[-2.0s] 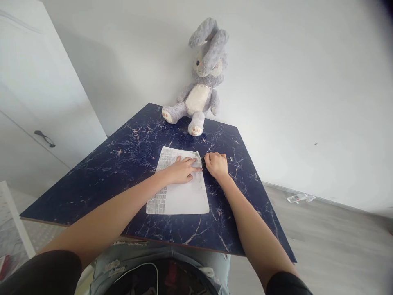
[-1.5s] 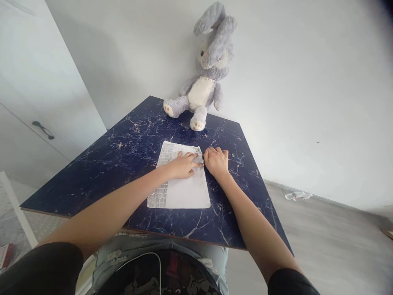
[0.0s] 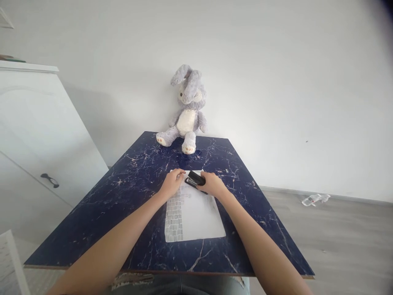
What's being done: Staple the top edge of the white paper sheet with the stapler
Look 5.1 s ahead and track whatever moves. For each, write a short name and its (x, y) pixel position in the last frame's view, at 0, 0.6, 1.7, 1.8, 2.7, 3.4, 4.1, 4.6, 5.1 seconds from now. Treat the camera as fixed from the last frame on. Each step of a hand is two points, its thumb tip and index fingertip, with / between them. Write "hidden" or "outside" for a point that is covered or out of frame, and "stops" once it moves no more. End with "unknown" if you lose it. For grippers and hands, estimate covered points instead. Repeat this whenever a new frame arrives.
black stapler with orange button: (196, 180) (190, 183) (189, 185) (190, 185) (201, 191) (198, 189) (198, 190) (198, 190) (166, 186)
white paper sheet: (193, 206) (196, 207) (196, 207) (196, 207) (204, 213) (200, 211) (200, 212) (200, 212) (163, 208)
left hand: (183, 174)/(187, 174) (180, 167)/(187, 171) (182, 171)/(185, 174) (182, 169)/(186, 174) (197, 197)/(198, 182) (194, 198)/(196, 183) (194, 197)/(196, 184) (193, 198)/(195, 184) (161, 194)/(164, 181)
right hand: (200, 186)/(202, 182) (193, 188)/(192, 184) (200, 187)/(195, 184) (200, 186)/(194, 183) (220, 170)/(215, 168) (207, 165)/(209, 158) (214, 165)/(215, 161) (205, 168)/(211, 163) (169, 166)/(176, 160)

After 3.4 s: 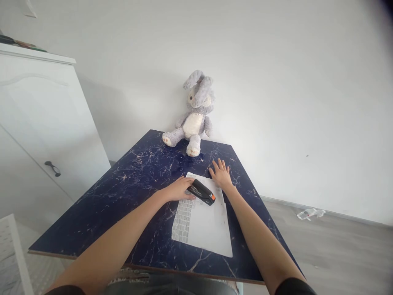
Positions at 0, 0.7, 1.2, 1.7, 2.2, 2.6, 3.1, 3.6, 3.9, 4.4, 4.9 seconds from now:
black stapler with orange button: (201, 193) (201, 194) (201, 194) (170, 186) (149, 184) (148, 185) (146, 183) (172, 189) (193, 186) (195, 187) (197, 187)
white paper sheet: (203, 214) (203, 215) (202, 215) (167, 208) (143, 208) (142, 208) (144, 207) (177, 212) (198, 206) (200, 205) (202, 206)
left hand: (196, 200)/(200, 186) (196, 200)/(199, 187) (195, 200)/(198, 187) (165, 193)/(168, 181) (142, 192)/(148, 180) (142, 192)/(147, 179) (142, 192)/(148, 174) (168, 198)/(172, 185) (189, 196)/(193, 184) (187, 195)/(191, 186) (189, 196)/(192, 188)
right hand: (210, 169)/(213, 163) (217, 171)/(218, 166) (208, 172)/(214, 168) (173, 167)/(180, 161) (147, 165)/(155, 158) (150, 160)/(150, 151) (144, 192)/(147, 184) (175, 195)/(174, 191) (196, 192)/(192, 183) (208, 190)/(198, 182) (202, 194)/(197, 184)

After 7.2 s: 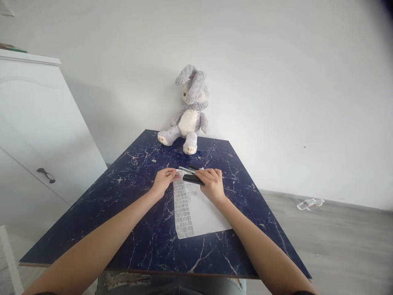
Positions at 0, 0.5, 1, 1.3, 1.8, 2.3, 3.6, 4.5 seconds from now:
black stapler with orange button: (194, 177) (194, 185) stops
left hand: (178, 169)/(178, 171) (183, 174)/(179, 171) (189, 182)/(188, 178) (190, 184)/(192, 180) (159, 163)/(157, 157) (161, 168)/(158, 162) (159, 172)/(160, 173) (175, 177)/(174, 178)
right hand: (202, 177)/(195, 174) (192, 192)/(192, 177) (189, 189)/(189, 182) (191, 186)/(187, 184) (225, 168)/(224, 169) (224, 171)/(223, 173) stops

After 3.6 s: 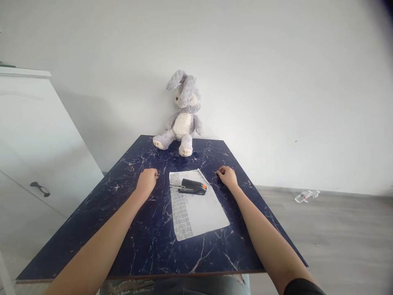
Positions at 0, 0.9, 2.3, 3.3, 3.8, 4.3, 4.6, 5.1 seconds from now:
left hand: (156, 177)/(157, 178) (172, 181)/(171, 182) (179, 189)/(180, 188) (180, 186)/(181, 179) (181, 190)/(181, 183) (172, 190)/(176, 187) (180, 192)/(182, 177) (180, 189)/(183, 179)
right hand: (218, 172)/(218, 173) (218, 172)/(218, 173) (218, 172)/(219, 172) (219, 173)/(218, 171) (220, 173)/(218, 171) (207, 171)/(205, 172) (185, 195)/(186, 189) (189, 187)/(189, 181)

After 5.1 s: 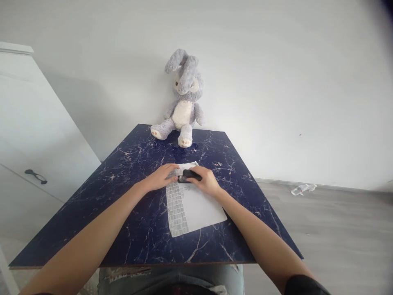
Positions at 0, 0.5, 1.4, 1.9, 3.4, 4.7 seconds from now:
black stapler with orange button: (191, 176) (210, 169) (206, 173) (208, 175) (196, 175) (199, 175)
white paper sheet: (193, 199) (187, 200) (182, 205) (177, 211) stops
left hand: (178, 180)/(181, 170) (174, 182)/(182, 177) (189, 194)/(199, 183) (188, 198)/(201, 187) (195, 198)/(202, 187) (195, 198)/(203, 186)
right hand: (187, 178)/(187, 172) (206, 170)/(204, 164) (202, 175)/(198, 169) (204, 178)/(200, 172) (195, 168)/(193, 171) (198, 166)/(197, 172)

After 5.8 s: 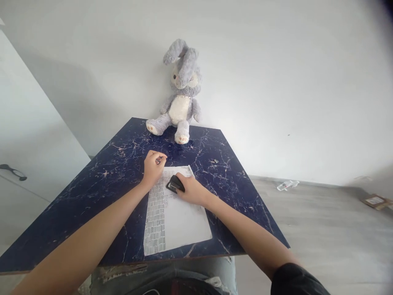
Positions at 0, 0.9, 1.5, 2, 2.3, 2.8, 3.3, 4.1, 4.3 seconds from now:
black stapler with orange button: (176, 185) (221, 188) (146, 181) (141, 182) stops
white paper sheet: (175, 210) (214, 207) (135, 206) (133, 208) (137, 204) (152, 201) (165, 198) (186, 195) (187, 195)
left hand: (164, 158)/(167, 159) (153, 154)/(156, 154) (103, 150)/(100, 148) (102, 147)/(98, 145) (121, 147)/(120, 145) (126, 147)/(126, 145) (156, 160)/(159, 161) (171, 168)/(173, 160) (171, 170)/(172, 161)
right hand: (179, 190)/(176, 185) (206, 168)/(206, 161) (132, 162)/(134, 155) (137, 175)/(127, 170) (156, 170)/(156, 164) unknown

